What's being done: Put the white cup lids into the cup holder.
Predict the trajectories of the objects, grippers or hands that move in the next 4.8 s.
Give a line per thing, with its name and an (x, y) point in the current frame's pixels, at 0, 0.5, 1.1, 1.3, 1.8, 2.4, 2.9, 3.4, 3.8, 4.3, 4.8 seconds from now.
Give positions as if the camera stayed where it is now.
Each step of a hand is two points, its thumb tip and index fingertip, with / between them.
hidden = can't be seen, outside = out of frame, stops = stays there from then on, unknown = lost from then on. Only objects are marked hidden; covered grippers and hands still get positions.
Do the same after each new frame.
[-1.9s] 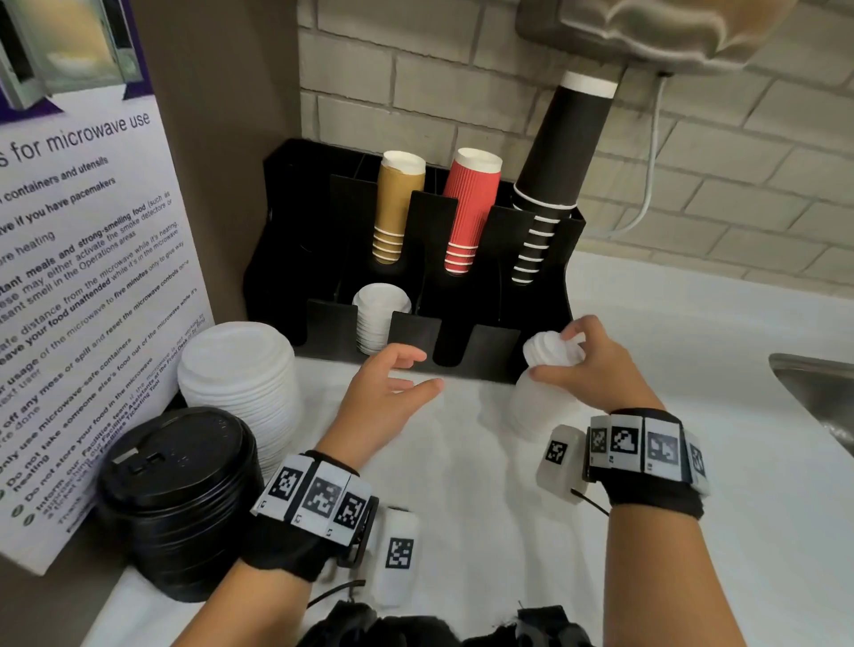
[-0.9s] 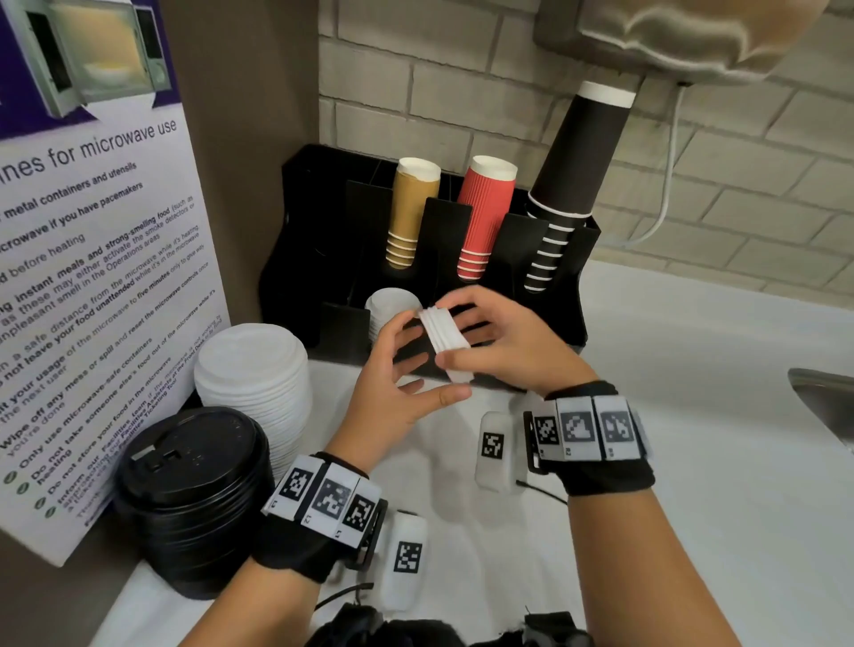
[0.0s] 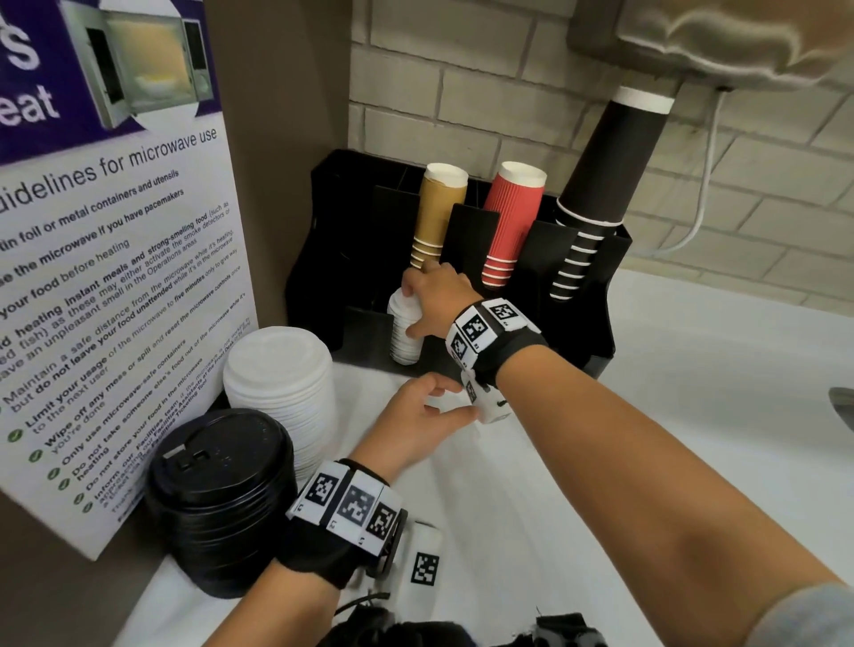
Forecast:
bunch of small white lids: (403, 304) (421, 305) (421, 305) (421, 305) (421, 305) (421, 305) (421, 305) hidden hidden hidden hidden
bunch of small white lids: hidden hidden (578, 406) (588, 400) (492, 358) (485, 365) (473, 347) (411, 286) (404, 299) (424, 294) (424, 294)
left hand: (478, 405)/(464, 386) (469, 395)/(462, 379) (466, 390)/(460, 372) (466, 388)/(460, 371) (499, 401)/(468, 313) (500, 404)/(474, 322) (489, 394)/(445, 312) (467, 385)/(458, 366) (462, 387)/(456, 369) (460, 384)/(454, 366) (470, 386)/(465, 369)
right hand: (409, 331)/(409, 289) (537, 295)/(556, 287) (557, 427)/(595, 395) (567, 419)/(606, 388) (470, 376)/(476, 317) (478, 390)/(476, 331) (461, 363)/(465, 308) (416, 314)/(406, 267) (414, 331)/(407, 280) (537, 296)/(554, 287) (552, 437)/(582, 394)

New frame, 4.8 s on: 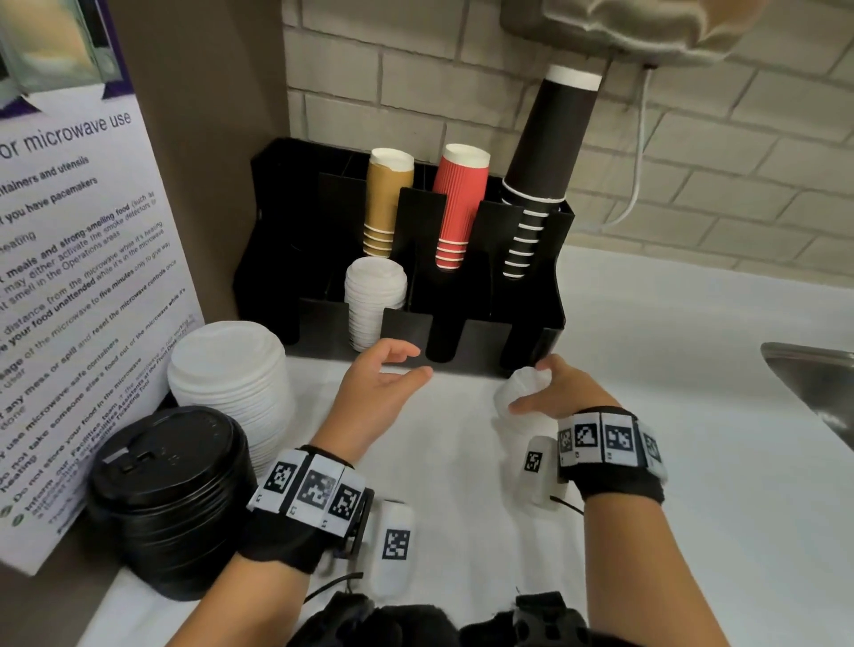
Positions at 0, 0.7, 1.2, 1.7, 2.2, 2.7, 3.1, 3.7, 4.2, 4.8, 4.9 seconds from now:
bunch of small white lids: (523, 391) (455, 343) (451, 346) (437, 335) (364, 258) (360, 276) (373, 269) stops
bunch of small white lids: hidden hidden hidden hidden hidden hidden hidden (517, 398) (453, 347) (435, 346) (431, 320)
left hand: (427, 366)/(421, 350) (468, 390)/(436, 308) (464, 386)/(435, 303) (451, 375)/(405, 299) (433, 365)/(417, 342) (428, 361)/(414, 340) (425, 362)/(413, 343) (423, 360)/(415, 341) (474, 397)/(442, 312) (461, 387)/(426, 302) (451, 377)/(406, 297)
right hand: (512, 409)/(539, 367) (437, 369)/(437, 303) (449, 372)/(441, 312) (432, 357)/(436, 302) (371, 282)/(356, 245) (374, 308)/(362, 258) (501, 258)/(517, 245) (511, 421)/(530, 378) (440, 380)/(440, 319) (427, 366)/(425, 315) (421, 338)/(428, 289)

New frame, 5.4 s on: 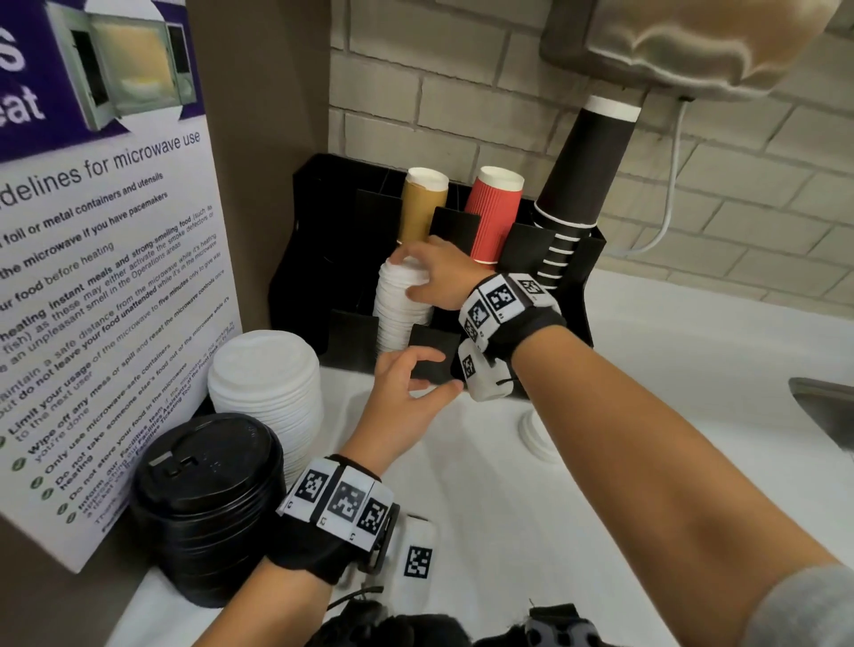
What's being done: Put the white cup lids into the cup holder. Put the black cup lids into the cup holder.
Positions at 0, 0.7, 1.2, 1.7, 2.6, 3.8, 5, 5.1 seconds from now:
bunch of small white lids: (536, 435) (536, 435) (548, 433) (502, 393) (470, 358) (402, 272) stops
left hand: (459, 379)/(448, 356) (451, 375)/(443, 352) (457, 383)/(450, 359) (483, 414)/(458, 346) (488, 400)/(447, 311) (473, 393)/(466, 367) (405, 390)/(384, 375) (347, 404)/(317, 378)
right hand: (407, 294)/(394, 258) (420, 278)/(433, 245) (543, 438)/(569, 408) (491, 426)/(488, 373) (462, 384)/(455, 323) (423, 311)/(403, 254) (343, 559)/(318, 475) (316, 595)/(298, 492)

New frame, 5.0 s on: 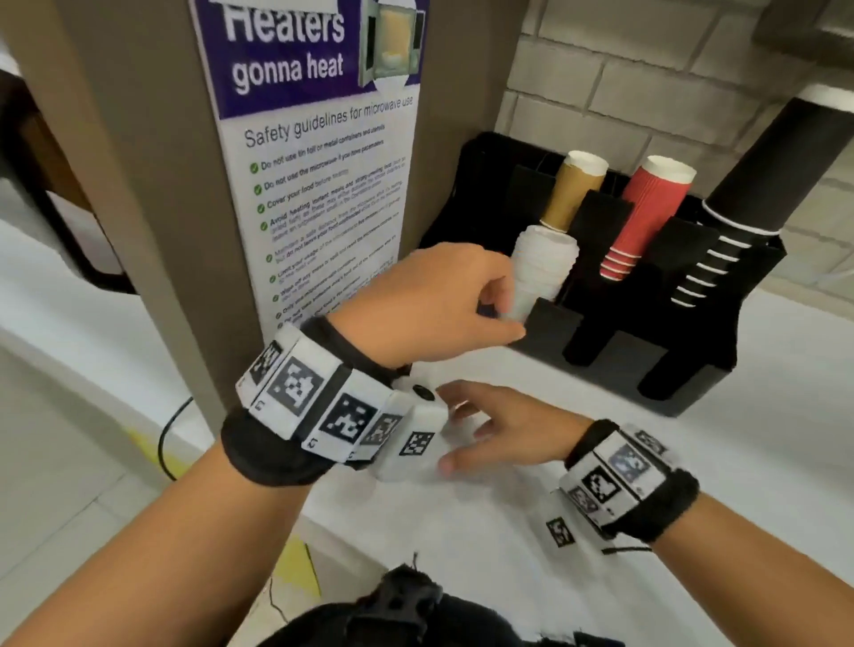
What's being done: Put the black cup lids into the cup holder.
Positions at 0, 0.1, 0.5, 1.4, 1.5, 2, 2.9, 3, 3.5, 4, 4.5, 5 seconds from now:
tall stack of black lids: (384, 367) (384, 367) (391, 403) (552, 359) (551, 355) (559, 330) (547, 323) stops
bunch of black lids: hidden hidden hidden hidden hidden hidden (562, 266) (573, 247) (595, 240) (602, 243) (604, 290) (581, 333)
left hand: (532, 326)/(516, 311) (480, 327)/(459, 302) (404, 419)/(387, 333) (565, 374)/(541, 303) (566, 361)/(536, 302) (537, 257)/(533, 241) (534, 264)/(522, 209) (569, 290)/(531, 207) (597, 301)/(569, 212) (605, 311)/(569, 215) (556, 274)/(557, 247) (554, 273)/(554, 247)
right hand: (441, 459)/(432, 395) (415, 477)/(413, 404) (378, 484)/(386, 406) (534, 395)/(540, 340) (533, 382)/(542, 336) (553, 331)/(559, 260) (548, 303)/(537, 252) (555, 285)/(549, 231) (581, 275)/(564, 215) (581, 289)/(577, 224) (597, 332)/(599, 266) (576, 360)/(582, 322)

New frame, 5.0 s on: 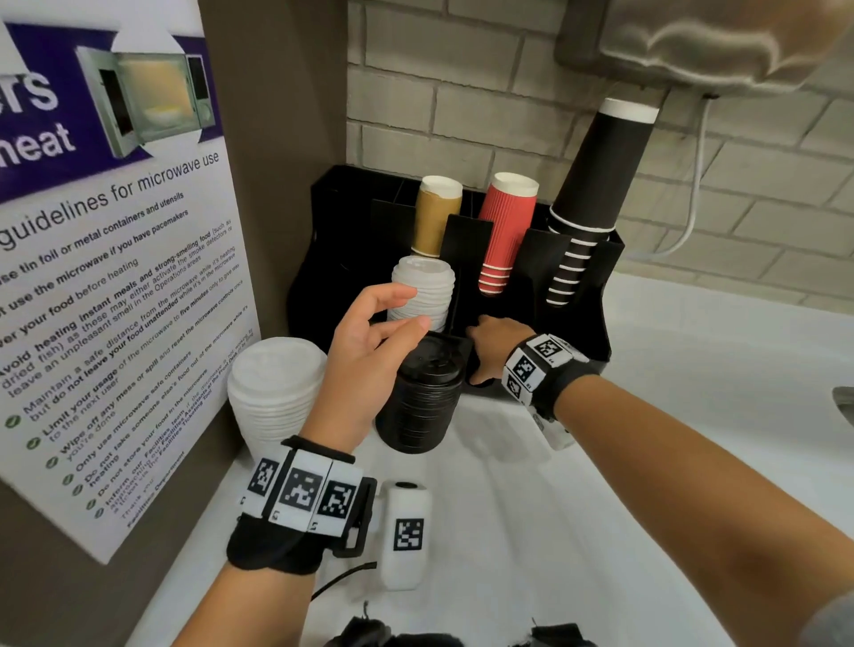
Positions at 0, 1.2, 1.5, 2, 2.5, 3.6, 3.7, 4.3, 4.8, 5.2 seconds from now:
bunch of black lids: hidden (439, 308) (433, 309) (441, 322) (493, 272) (478, 345) (483, 357) hidden hidden hidden
bunch of black lids: hidden hidden hidden hidden hidden hidden hidden (408, 370) (445, 336) (442, 333)
left hand: (425, 318)/(419, 291) (426, 332)/(400, 273) (463, 353)/(412, 267) (465, 369)/(423, 275) (405, 313)/(378, 269) (386, 304)/(381, 278) (383, 302)/(378, 278) (382, 311)/(378, 286) (420, 336)/(400, 283) (457, 380)/(427, 295)
right hand: (475, 382)/(473, 341) (428, 325)/(452, 307) (435, 307)/(424, 266) (448, 345)/(431, 276) (477, 287)/(497, 235) (478, 360)/(469, 322) (485, 318)/(476, 300) (395, 405)/(422, 357) (444, 347)/(476, 320) (436, 344)/(453, 319)

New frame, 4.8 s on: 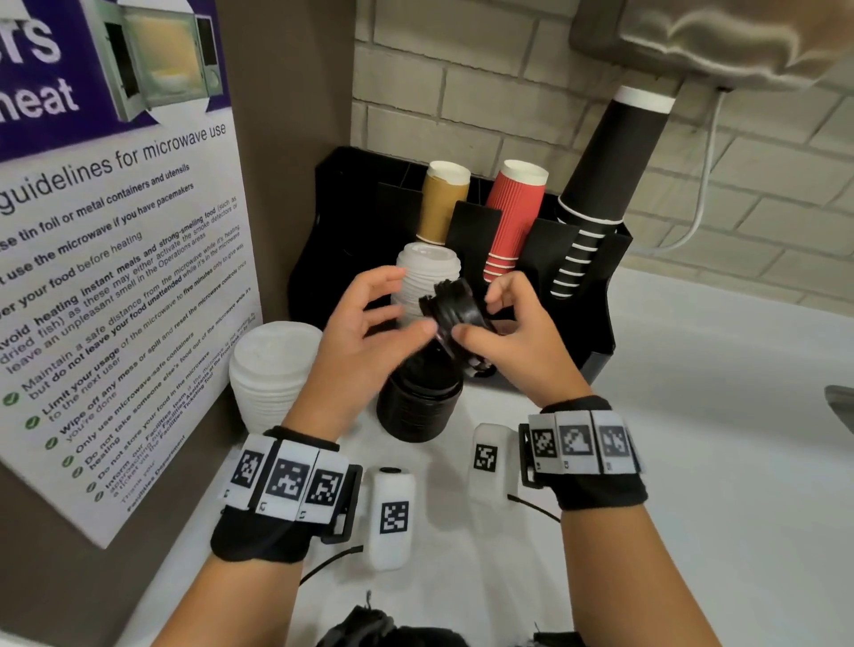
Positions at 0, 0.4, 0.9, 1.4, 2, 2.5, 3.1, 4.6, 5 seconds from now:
bunch of black lids: (459, 323) (455, 320) (451, 316) (453, 323) (490, 314) (480, 334) (484, 338) hidden hidden
single black lid: hidden (437, 509) (437, 509) (437, 509) (437, 509) (437, 509) (437, 509) (380, 298) (427, 330)
left hand: (430, 323)/(410, 268) (465, 368)/(435, 282) (479, 378)/(440, 271) (483, 389)/(445, 270) (415, 309)/(403, 274) (419, 312)/(411, 278) (411, 311)/(405, 278) (416, 302)/(379, 239) (467, 360)/(436, 275)
right hand: (451, 335)/(484, 309) (444, 332)/(461, 307) (446, 335)/(457, 267) (442, 352)/(450, 281) (489, 340)/(489, 286) (475, 367)/(475, 316) (457, 445)/(468, 423) (422, 337)/(455, 306) (449, 320)/(449, 276)

